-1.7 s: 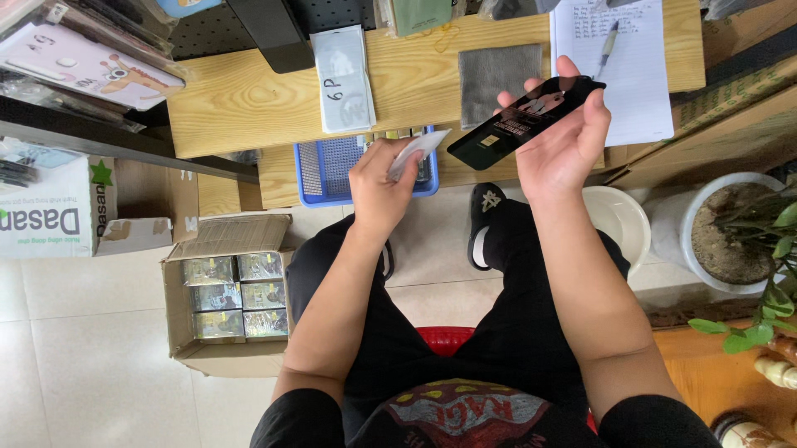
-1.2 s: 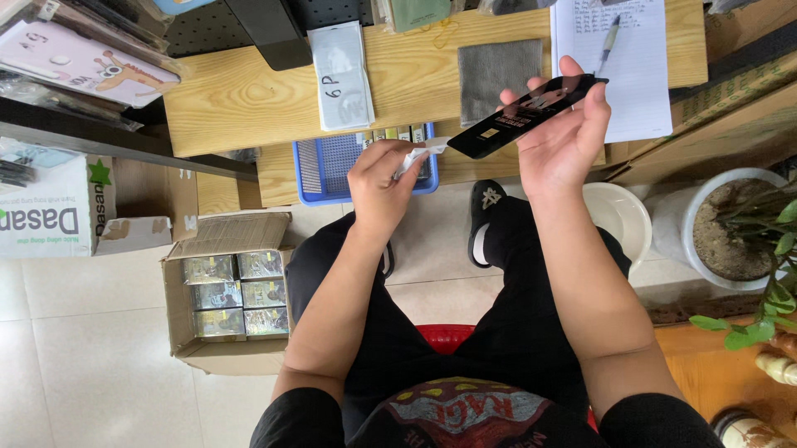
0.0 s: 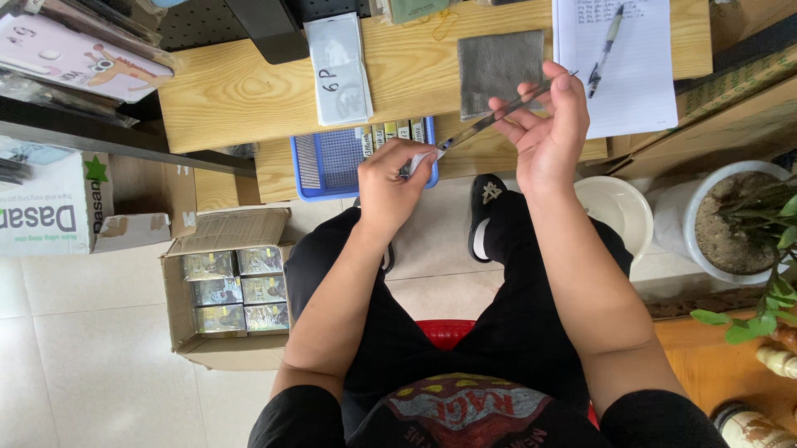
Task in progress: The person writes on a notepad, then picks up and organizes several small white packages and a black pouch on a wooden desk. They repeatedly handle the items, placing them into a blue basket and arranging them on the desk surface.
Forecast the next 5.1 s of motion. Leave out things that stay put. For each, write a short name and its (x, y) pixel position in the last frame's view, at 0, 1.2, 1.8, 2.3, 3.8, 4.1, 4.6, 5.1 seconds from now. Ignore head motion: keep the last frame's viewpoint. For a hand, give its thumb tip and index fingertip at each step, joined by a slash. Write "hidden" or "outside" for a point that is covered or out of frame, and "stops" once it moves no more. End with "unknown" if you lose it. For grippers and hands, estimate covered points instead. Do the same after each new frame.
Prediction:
white sleeve marked 6P: (421, 162) (444, 179) (440, 190) (441, 195) (436, 128) (434, 132) (432, 124) (425, 124)
black glass screen protector: (503, 112) (490, 129) (461, 122) (458, 127) hidden hidden hidden hidden
left hand: (433, 159)/(435, 157) (449, 169)/(443, 164) (430, 154)/(421, 157) (429, 152)/(422, 156) (431, 144)/(389, 117) (429, 144)/(388, 126) (398, 132)/(382, 119) (390, 131)/(377, 115)
right hand: (560, 84)/(544, 78) (513, 97)/(542, 72) (476, 124)/(488, 79) (488, 124)/(483, 94) (444, 139)/(475, 126) (441, 143)/(480, 135) (464, 130)/(469, 117) (457, 134)/(471, 105)

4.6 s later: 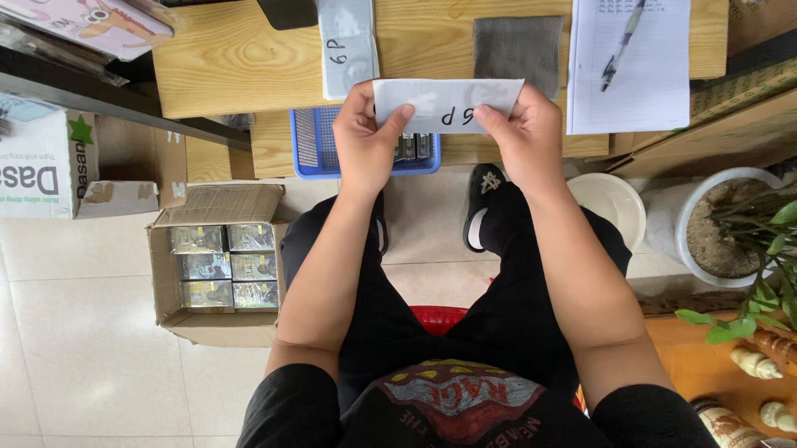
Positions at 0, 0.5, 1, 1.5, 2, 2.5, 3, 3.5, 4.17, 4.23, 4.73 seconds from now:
white sleeve marked 6P: (447, 106) (441, 106) (453, 109) (458, 111) (453, 104) (468, 76) (421, 81) (420, 60) (420, 17) stops
white sleeve marked 6P: (349, 45) (349, 45) (349, 45) (349, 45) (349, 45) (349, 45) (349, 45) (349, 45) (349, 57) (350, 59) (436, 65)
left hand: (411, 112)/(395, 97) (402, 111)/(390, 93) (420, 119)/(405, 104) (443, 130)/(399, 118) (409, 114)/(398, 107) (371, 92)/(355, 73) (350, 97)/(347, 84) (353, 100)/(348, 87) (348, 101)/(349, 112) (353, 105)/(353, 113) (429, 176)/(411, 154)
right hand: (478, 115)/(485, 102) (471, 119)/(488, 89) (469, 121)/(484, 114) (452, 122)/(490, 119) (476, 113)/(487, 110) (493, 101)/(488, 95) (419, 130)/(416, 108) (425, 117)/(417, 95) (463, 100)/(463, 96) (456, 103)/(457, 98) (443, 108)/(440, 115)

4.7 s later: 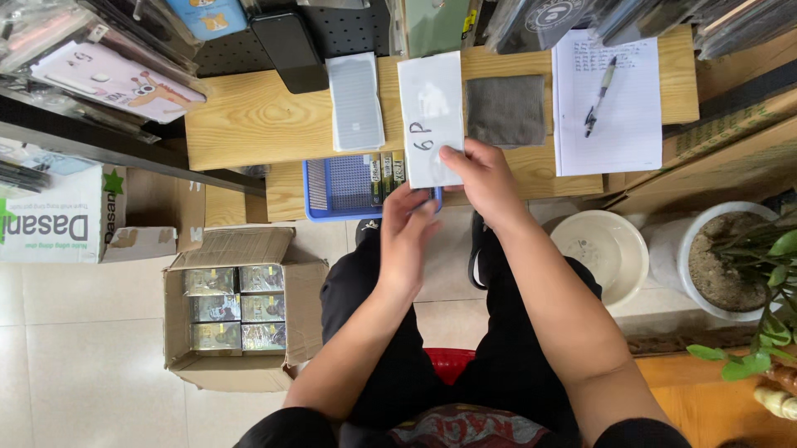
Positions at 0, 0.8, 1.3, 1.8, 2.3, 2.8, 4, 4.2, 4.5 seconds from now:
white sleeve marked 6P: (432, 121) (419, 140) (427, 134) (424, 164) (409, 166) (436, 190) (502, 257) (497, 245) (476, 248)
black glass screen protector: hidden hidden hidden hidden (406, 106) (439, 122) (582, 140) (567, 146) (507, 173)
right hand: (440, 157)/(438, 163) (427, 180)/(422, 185) (435, 176)/(428, 178) (436, 193)/(430, 202) (412, 189)/(411, 211) (493, 178)/(470, 162) (678, 99)/(630, 63) (658, 103)/(611, 69) (577, 116)/(528, 99)

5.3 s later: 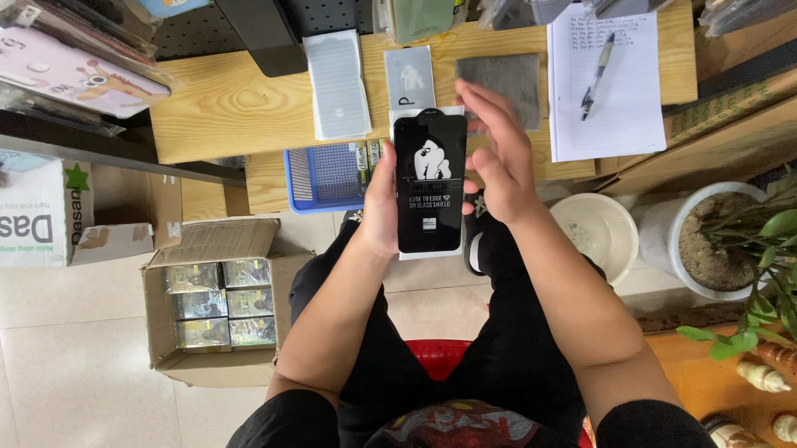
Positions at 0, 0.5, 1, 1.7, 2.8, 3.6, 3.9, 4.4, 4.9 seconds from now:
white sleeve marked 6P: (430, 254) (422, 249) (388, 237) (416, 259) (409, 247) (383, 242) (403, 249) (406, 258) (411, 249)
black glass screen protector: (430, 182) (424, 181) (377, 167) (428, 188) (413, 177) (389, 159) (413, 176) (437, 197) (432, 186)
left hand: (390, 142)/(464, 156) (391, 145)/(446, 146) (330, 133)/(414, 135) (395, 151)/(456, 163) (378, 126)/(443, 136) (345, 118)/(424, 126) (379, 124)/(437, 134) (419, 159)/(464, 159) (399, 143)/(456, 153)
right hand: (477, 156)/(465, 98) (444, 212)/(421, 155) (395, 289)/(368, 254) (463, 179)/(441, 123) (419, 228)/(389, 185) (396, 287)/(362, 242) (416, 236)/(384, 189) (446, 201)/(431, 134) (467, 184)/(463, 114)

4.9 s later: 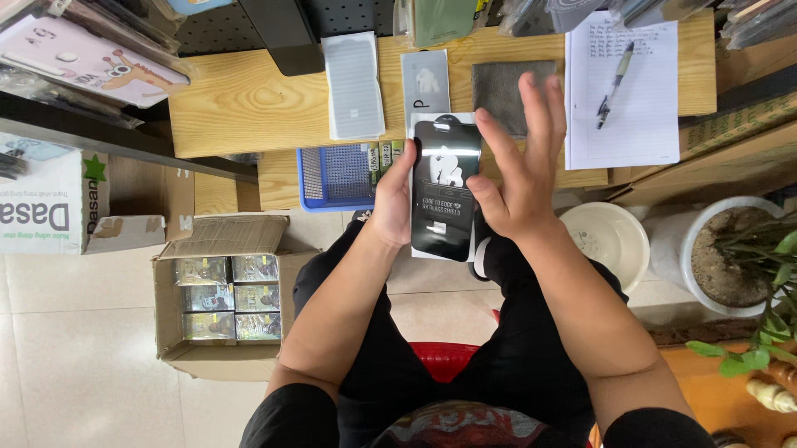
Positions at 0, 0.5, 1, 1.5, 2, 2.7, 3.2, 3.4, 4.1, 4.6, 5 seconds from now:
white sleeve marked 6P: (421, 251) (441, 209) (425, 185) (368, 187) (393, 222) (378, 200) (326, 104) (313, 104) (306, 105) (303, 102) (386, 225)
black glass screen protector: (445, 189) (420, 185) (396, 154) (383, 148) (386, 151) (393, 156) (379, 158) (371, 156) (364, 154) stops
left hand: (413, 146)/(470, 157) (403, 136)/(455, 130) (366, 126)/(415, 112) (332, 121)/(349, 84) (330, 119)/(365, 83) (330, 120)/(402, 94) (311, 125)/(385, 83) (313, 137)/(336, 79) (306, 136)/(332, 79) (302, 132)/(329, 77) (307, 123)/(329, 77)
right hand: (480, 188)/(479, 119) (454, 274)/(429, 199) (449, 306)/(416, 241) (420, 279)/(392, 227) (435, 266)/(410, 219) (428, 217)/(426, 218) (422, 225)/(440, 219) (418, 221)/(445, 221) (394, 253)/(383, 231) (406, 248)/(397, 224) (428, 239)/(418, 213)

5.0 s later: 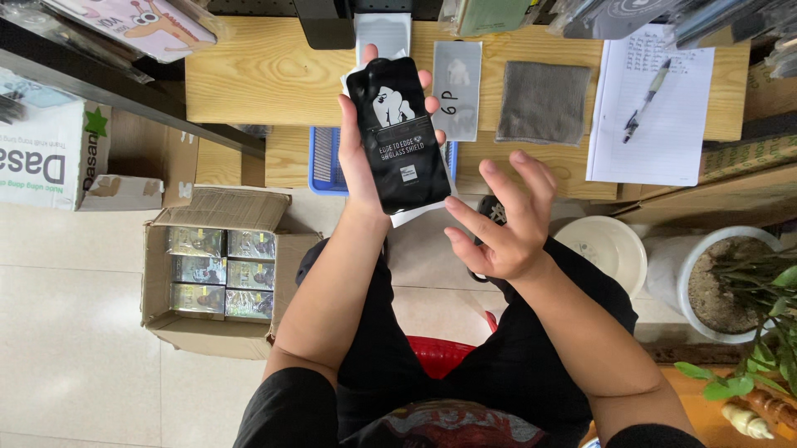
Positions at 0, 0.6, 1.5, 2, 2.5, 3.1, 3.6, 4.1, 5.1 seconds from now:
white sleeve marked 6P: (411, 217) (419, 205) (423, 172) (473, 188) (466, 183) (413, 160) (456, 176) (474, 184) (467, 170)
black glass screen protector: (398, 136) (408, 137) (440, 162) (481, 211) (471, 209) (528, 160) (540, 158) (530, 167) (553, 158)
left hand: (344, 102)/(372, 56) (352, 101)/(387, 67) (415, 126)/(422, 89) (484, 160)/(488, 110) (473, 153)/(475, 103) (393, 121)/(431, 102) (446, 134)/(482, 139) (477, 138)/(505, 149) (464, 152)/(469, 145)
right hand: (455, 236)/(447, 208) (460, 224)/(456, 200) (447, 246)/(430, 213) (493, 186)/(477, 151) (461, 193)/(489, 114) (571, 153)/(514, 132) (589, 153)/(529, 124) (582, 168)/(521, 142) (586, 156)/(563, 98)

